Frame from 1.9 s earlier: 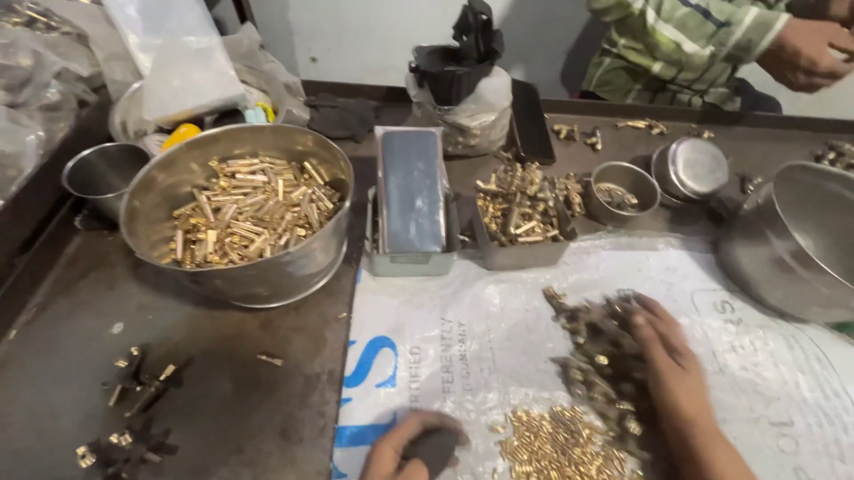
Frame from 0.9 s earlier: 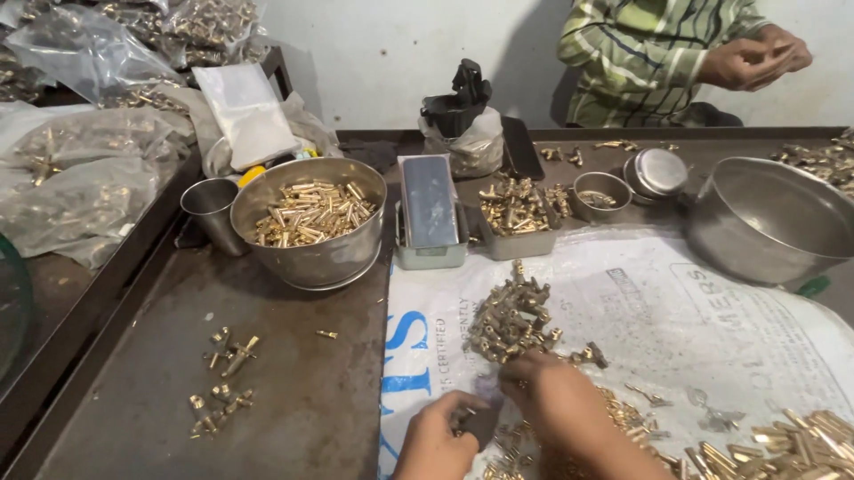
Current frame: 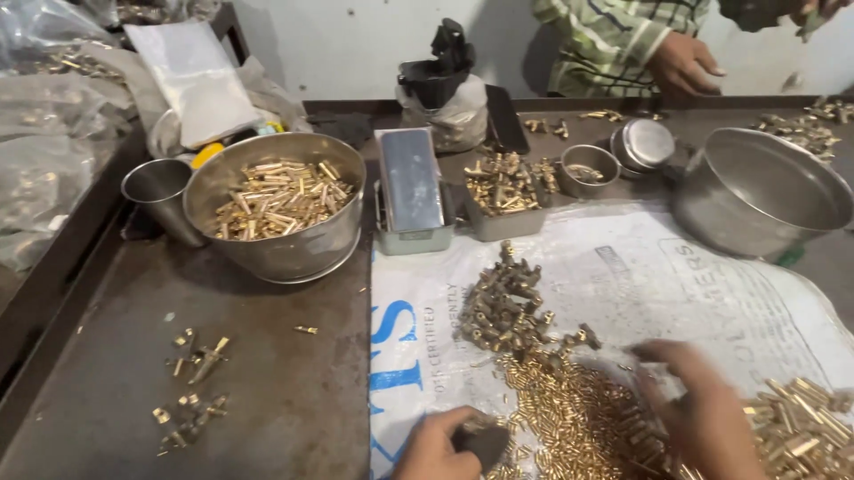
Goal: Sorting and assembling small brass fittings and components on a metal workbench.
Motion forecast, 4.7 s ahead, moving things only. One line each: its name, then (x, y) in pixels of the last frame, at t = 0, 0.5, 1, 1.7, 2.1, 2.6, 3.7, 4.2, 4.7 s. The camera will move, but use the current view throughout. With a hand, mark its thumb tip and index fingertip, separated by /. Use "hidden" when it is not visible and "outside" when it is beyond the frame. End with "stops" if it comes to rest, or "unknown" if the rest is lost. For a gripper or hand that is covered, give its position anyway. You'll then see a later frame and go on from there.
flat dark oval tool: (483, 445) (476, 444) (503, 460) (457, 407) (451, 406) (474, 415) (475, 428) (488, 457) (490, 452)
left hand: (481, 452)/(496, 426) (469, 450)/(488, 427) (486, 472)/(508, 436) (470, 384)/(481, 435) (455, 393)/(480, 431) (464, 423)/(473, 414) (470, 442)/(477, 411) (483, 467)/(493, 423) (482, 460)/(497, 428)
right hand: (626, 390)/(623, 372) (627, 370)/(623, 359) (520, 420)/(510, 414) (521, 405)/(513, 382) (518, 415)/(510, 400) (488, 447)/(490, 423) (497, 381)/(498, 361) (510, 444)/(506, 432) (599, 388)/(589, 370)

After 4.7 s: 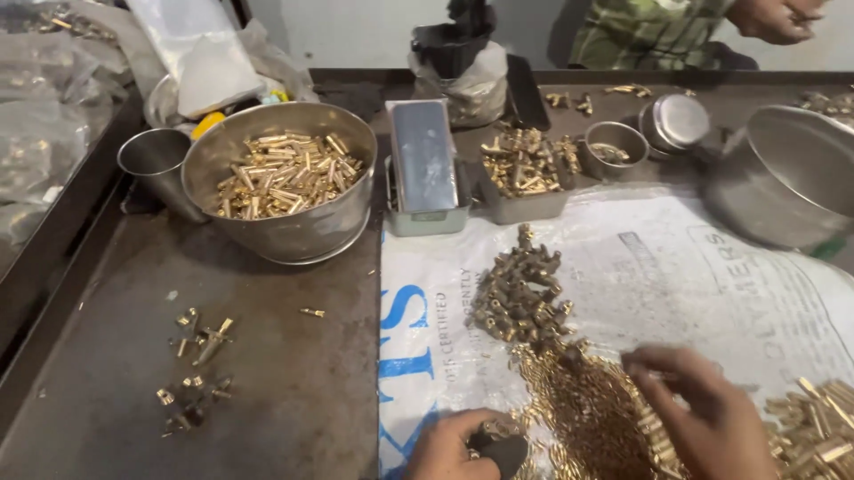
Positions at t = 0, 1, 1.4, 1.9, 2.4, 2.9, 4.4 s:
flat dark oval tool: (502, 452) (488, 424) (502, 447) (509, 461) (488, 447) (502, 458) (467, 399)
left hand: (493, 461)/(509, 426) (491, 422)/(495, 409) (505, 442)/(507, 401) (507, 466)/(518, 434) (507, 441)/(511, 427) (488, 465)/(502, 423) (484, 403)/(489, 401)
right hand: (621, 390)/(610, 370) (523, 389)/(534, 370) (542, 420)/(530, 399) (558, 433)/(556, 415) (736, 396)/(742, 389) (530, 420)/(521, 391) (540, 409)/(515, 373)

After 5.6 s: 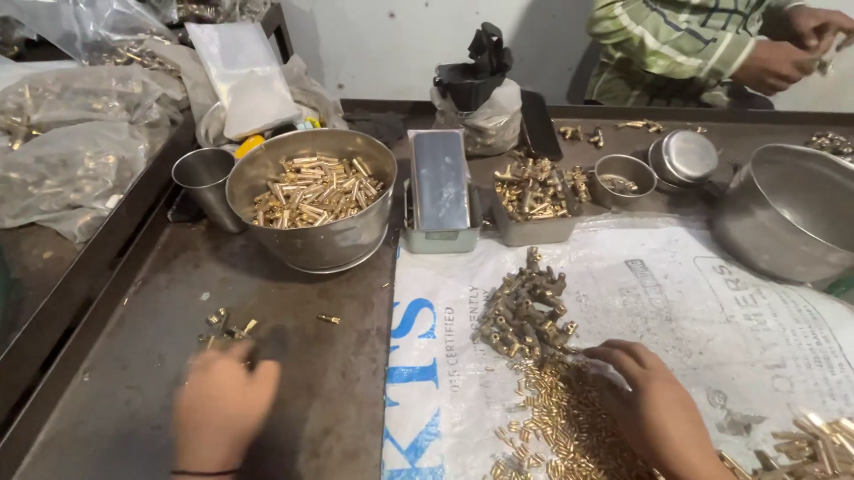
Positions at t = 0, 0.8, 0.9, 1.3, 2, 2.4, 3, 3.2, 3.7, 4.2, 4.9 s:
flat dark oval tool: hidden (485, 438) (486, 445) (490, 453) (482, 436) (500, 457) (467, 401) (456, 393) (461, 395) (475, 407) (497, 445)
left hand: (276, 361)/(262, 345) (471, 448)/(486, 412) (477, 452)/(493, 407) (480, 460)/(494, 426) (488, 443)/(495, 421) (486, 467)/(505, 441) (473, 394)/(480, 419) (460, 384)/(468, 410) (460, 381)/(478, 392) (488, 399)/(504, 409) (503, 440)/(517, 418)
right hand: (597, 377)/(597, 355) (514, 417)/(507, 390) (507, 422)/(502, 398) (560, 426)/(556, 406) (579, 395)/(570, 373) (519, 427)/(514, 409) (495, 370)/(496, 350) (506, 403)/(500, 384) (496, 429)/(491, 407) (502, 416)/(489, 395) (623, 376)/(615, 367)

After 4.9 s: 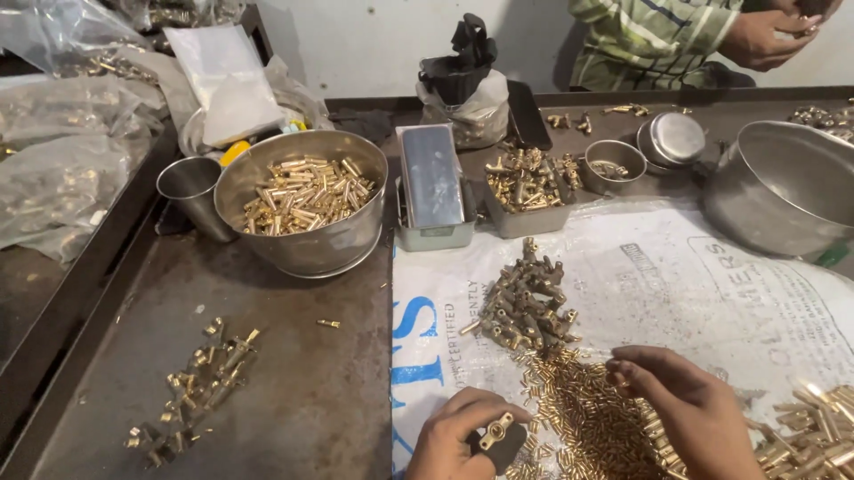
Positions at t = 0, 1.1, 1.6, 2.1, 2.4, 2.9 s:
flat dark oval tool: (502, 445) (499, 440) (477, 429) (483, 424) (492, 439) (473, 432)
short brass tube: (470, 327) (470, 327) (470, 327) (478, 333) (493, 408) hidden
left hand: (508, 441)/(520, 416) (497, 447)/(502, 436) (469, 438)/(476, 402) (481, 429)/(484, 402) (481, 449)/(491, 406) (502, 444)/(515, 439)
right hand: (626, 366)/(617, 357) (473, 384)/(467, 370) (475, 394)/(466, 383) (482, 340)/(482, 324) (511, 396)/(509, 385) (500, 431)/(494, 412)

